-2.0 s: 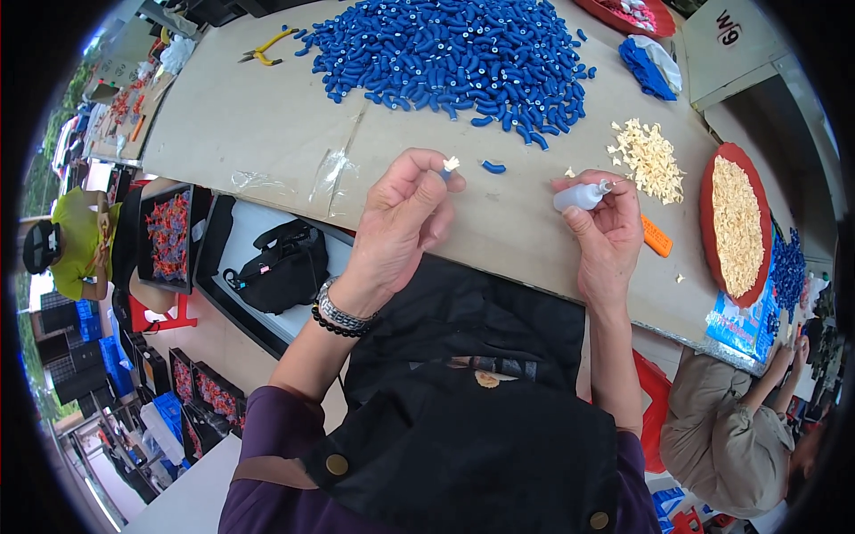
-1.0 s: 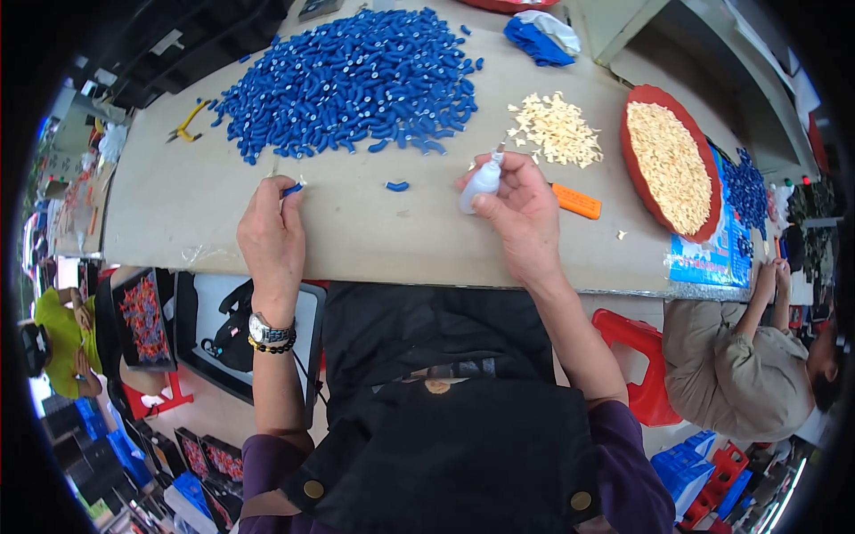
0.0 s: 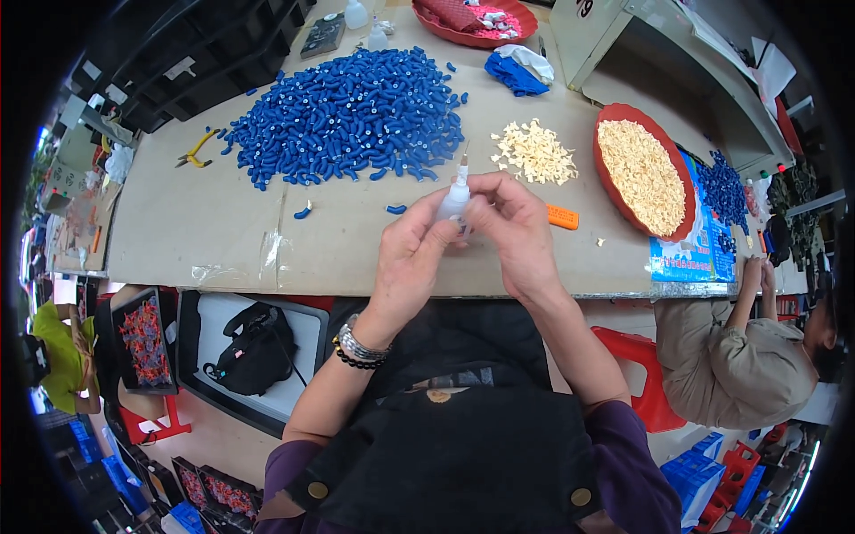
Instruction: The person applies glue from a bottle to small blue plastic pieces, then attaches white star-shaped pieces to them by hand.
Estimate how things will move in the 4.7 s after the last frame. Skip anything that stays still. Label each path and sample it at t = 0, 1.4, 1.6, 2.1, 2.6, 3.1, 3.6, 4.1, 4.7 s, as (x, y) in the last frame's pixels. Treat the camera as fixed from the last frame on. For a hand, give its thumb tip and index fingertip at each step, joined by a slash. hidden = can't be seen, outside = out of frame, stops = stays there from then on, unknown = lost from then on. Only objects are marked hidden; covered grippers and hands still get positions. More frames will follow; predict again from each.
small translucent glue bottle: (454, 202) (459, 204) (458, 198) (469, 194) (479, 209) (435, 237) (446, 204) (439, 202) (416, 182)
small white strip of tape: (460, 188) (481, 171) (481, 174) (486, 173) (505, 186) (456, 179) (461, 178) (458, 173) (474, 168)
left hand: (457, 222)/(460, 191) (471, 216)/(459, 198) (467, 208)/(447, 188) (472, 213)/(470, 183) (497, 227)/(473, 199) (429, 206)/(468, 204) (465, 207)/(463, 185) (476, 205)/(447, 190) (442, 184)/(434, 175)
right hand: (464, 215)/(465, 181) (482, 179)/(515, 124) (486, 179)/(527, 132) (483, 184)/(486, 172) (507, 187)/(525, 192) (449, 189)/(466, 188) (458, 186)/(477, 188) (456, 184)/(468, 185) (482, 173)/(492, 170)

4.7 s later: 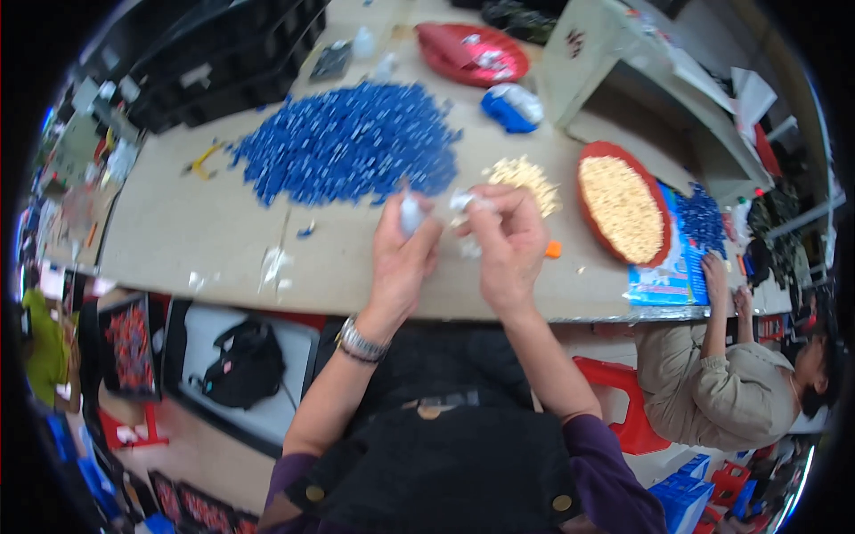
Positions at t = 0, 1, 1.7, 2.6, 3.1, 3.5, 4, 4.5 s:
small translucent glue bottle: (410, 214) (409, 260) (419, 252) (412, 266) (411, 266) (404, 263) (393, 253) (394, 249)
small white strip of tape: (464, 202) hidden (608, 75) (621, 45) (623, 36) (626, 25) (630, 7) (629, 33)
left hand: (434, 216)/(426, 208) (434, 262)/(424, 252) (443, 258)/(437, 249) (436, 268)/(426, 257) (435, 269)/(423, 257) (433, 269)/(422, 257) (419, 254)/(407, 245) (420, 249)/(410, 243)
right hand: (471, 206)/(479, 204) (629, 37)/(628, 45) (607, 53)/(604, 60) (626, 40)/(630, 40) (627, 35)/(631, 29) (622, 39)/(628, 9) (642, 22)/(661, 17) (552, 276)/(563, 286)

